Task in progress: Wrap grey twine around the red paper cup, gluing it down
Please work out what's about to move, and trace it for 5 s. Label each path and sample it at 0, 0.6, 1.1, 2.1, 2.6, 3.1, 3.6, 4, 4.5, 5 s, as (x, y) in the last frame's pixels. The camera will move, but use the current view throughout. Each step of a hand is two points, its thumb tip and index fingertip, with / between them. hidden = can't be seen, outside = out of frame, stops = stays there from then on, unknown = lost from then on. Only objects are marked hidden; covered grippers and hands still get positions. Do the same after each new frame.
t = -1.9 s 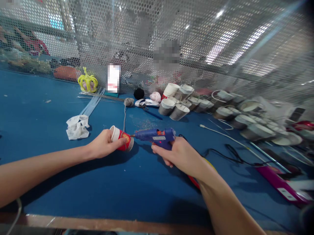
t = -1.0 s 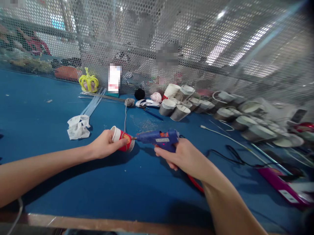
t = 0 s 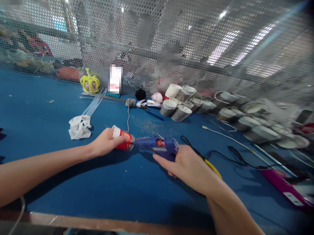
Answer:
red paper cup: (124, 139) (123, 139) (124, 140) (125, 141) (127, 144) (129, 151) (128, 151) (129, 153) stops
blue hot glue gun: (158, 145) (157, 146) (159, 142) (169, 117) (164, 125) stops
grey twine: (128, 120) (128, 120) (128, 120) (128, 120) (128, 120) (134, 120) (149, 118) (147, 118) (142, 122) (138, 124)
left hand: (130, 137)/(131, 145) (130, 136)/(130, 144) (129, 138)/(128, 146) (129, 142)/(123, 150) (131, 147)/(121, 156) (132, 156)/(122, 163) (134, 148)/(127, 155) (135, 150)/(126, 157) (135, 155)/(127, 164) (133, 159)/(125, 166)
right hand: (154, 155)/(169, 167) (154, 155)/(165, 165) (155, 152)/(167, 164) (166, 123)/(168, 128) (161, 123)/(161, 125) (128, 137)/(128, 139) (149, 126)/(149, 131) (150, 125)/(150, 132) (144, 128)/(146, 135) (139, 133)/(141, 140)

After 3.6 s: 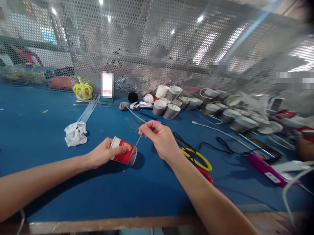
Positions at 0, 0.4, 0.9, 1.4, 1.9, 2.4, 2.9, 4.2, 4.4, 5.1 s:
red paper cup: (124, 151) (125, 153) (126, 155) (125, 155) (126, 155) (125, 154) (123, 151) (118, 138) (121, 137) (120, 143)
grey twine: (139, 119) (138, 119) (134, 123) (131, 125) (131, 124) (128, 125) (126, 124) (121, 120) stops
left hand: (129, 148)/(123, 155) (130, 150)/(123, 157) (130, 154)/(124, 163) (129, 158)/(121, 166) (128, 157)/(122, 165) (128, 155)/(123, 165) (127, 146)/(124, 155) (122, 134)/(126, 136) (125, 139)/(128, 141) (126, 140)/(126, 144)
right hand: (141, 125)/(141, 131) (141, 125)/(143, 131) (137, 128)/(140, 135) (133, 133)/(135, 140) (135, 132)/(138, 139) (130, 139)/(134, 146) (130, 144)/(131, 148) (129, 138)/(131, 141) (132, 134)/(135, 140) (132, 138)/(120, 136)

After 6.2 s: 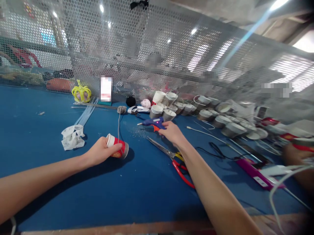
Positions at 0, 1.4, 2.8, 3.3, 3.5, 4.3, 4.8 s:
blue hot glue gun: (154, 123) (147, 152) (150, 146) (150, 143) (149, 142) (149, 146) (147, 151)
right hand: (157, 128)/(158, 125) (146, 157)/(154, 163) (146, 154)/(162, 165) (146, 151)/(160, 163) (145, 150)/(158, 162) (146, 155)/(160, 164) (145, 158)/(154, 163)

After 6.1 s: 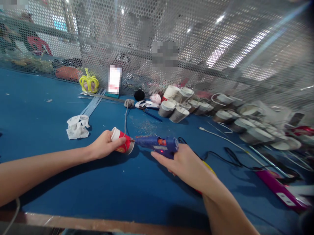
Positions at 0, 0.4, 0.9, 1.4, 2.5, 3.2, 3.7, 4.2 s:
red paper cup: (123, 142) (122, 140) (123, 142) (124, 143) (125, 146) (126, 149) (127, 153) (127, 153)
blue hot glue gun: (158, 144) (154, 151) (157, 141) (155, 138) (163, 128) stops
grey twine: (126, 121) (126, 121) (126, 121) (126, 121) (126, 121) (141, 119) (142, 120) (138, 123)
left hand: (126, 139)/(122, 149) (127, 136)/(126, 144) (127, 142)/(122, 152) (126, 144)/(120, 155) (128, 148)/(121, 159) (130, 144)/(126, 153) (131, 148)/(127, 158) (130, 152)/(127, 162)
right hand: (154, 152)/(168, 165) (152, 157)/(161, 165) (153, 149)/(169, 165) (151, 146)/(165, 161) (136, 124)/(133, 133) (143, 130)/(143, 134) (142, 129)/(143, 134) (138, 133)/(140, 139)

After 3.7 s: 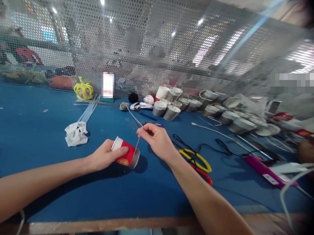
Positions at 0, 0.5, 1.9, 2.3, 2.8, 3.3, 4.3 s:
red paper cup: (126, 153) (126, 153) (121, 143) (119, 140) (119, 140) (119, 139) (122, 147)
grey twine: (137, 121) (134, 124) (126, 123) (123, 120) (123, 121) (125, 120) (128, 123)
left hand: (129, 148)/(127, 158) (128, 152)/(127, 162) (123, 133)/(123, 139) (121, 131)/(121, 135) (121, 132)/(123, 136) (122, 130)/(125, 135) (128, 143)/(120, 151)
right hand: (137, 129)/(139, 134) (134, 133)/(137, 139) (135, 133)/(134, 136) (129, 141)/(129, 142) (129, 142)/(133, 145) (130, 144)/(134, 147) (143, 126)/(133, 128)

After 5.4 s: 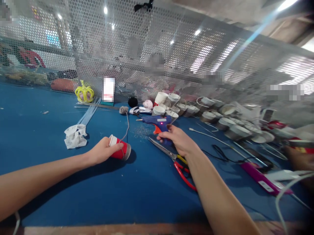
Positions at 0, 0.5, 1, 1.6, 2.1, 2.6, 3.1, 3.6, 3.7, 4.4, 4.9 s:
blue hot glue gun: (158, 122) (154, 143) (150, 150) (149, 153) (149, 153) (148, 156) (148, 157) (151, 151) (151, 151) (151, 148) (153, 148)
left hand: (125, 144)/(116, 153) (124, 143)/(116, 152) (124, 142)/(121, 151) (124, 142)/(123, 149) (124, 141)/(125, 149) (124, 141)/(124, 150) (123, 141)/(124, 149) (125, 143)/(124, 153) (125, 144)/(125, 153) (125, 144)/(123, 154) (125, 144)/(122, 154)
right hand: (159, 134)/(157, 130) (148, 152)/(154, 157) (147, 156)/(151, 159) (149, 157)/(150, 161) (150, 158)/(150, 162) (150, 160)/(152, 166) (149, 161)/(152, 166) (150, 156)/(152, 160) (150, 156)/(152, 159) (149, 154)/(155, 158) (149, 155)/(156, 159)

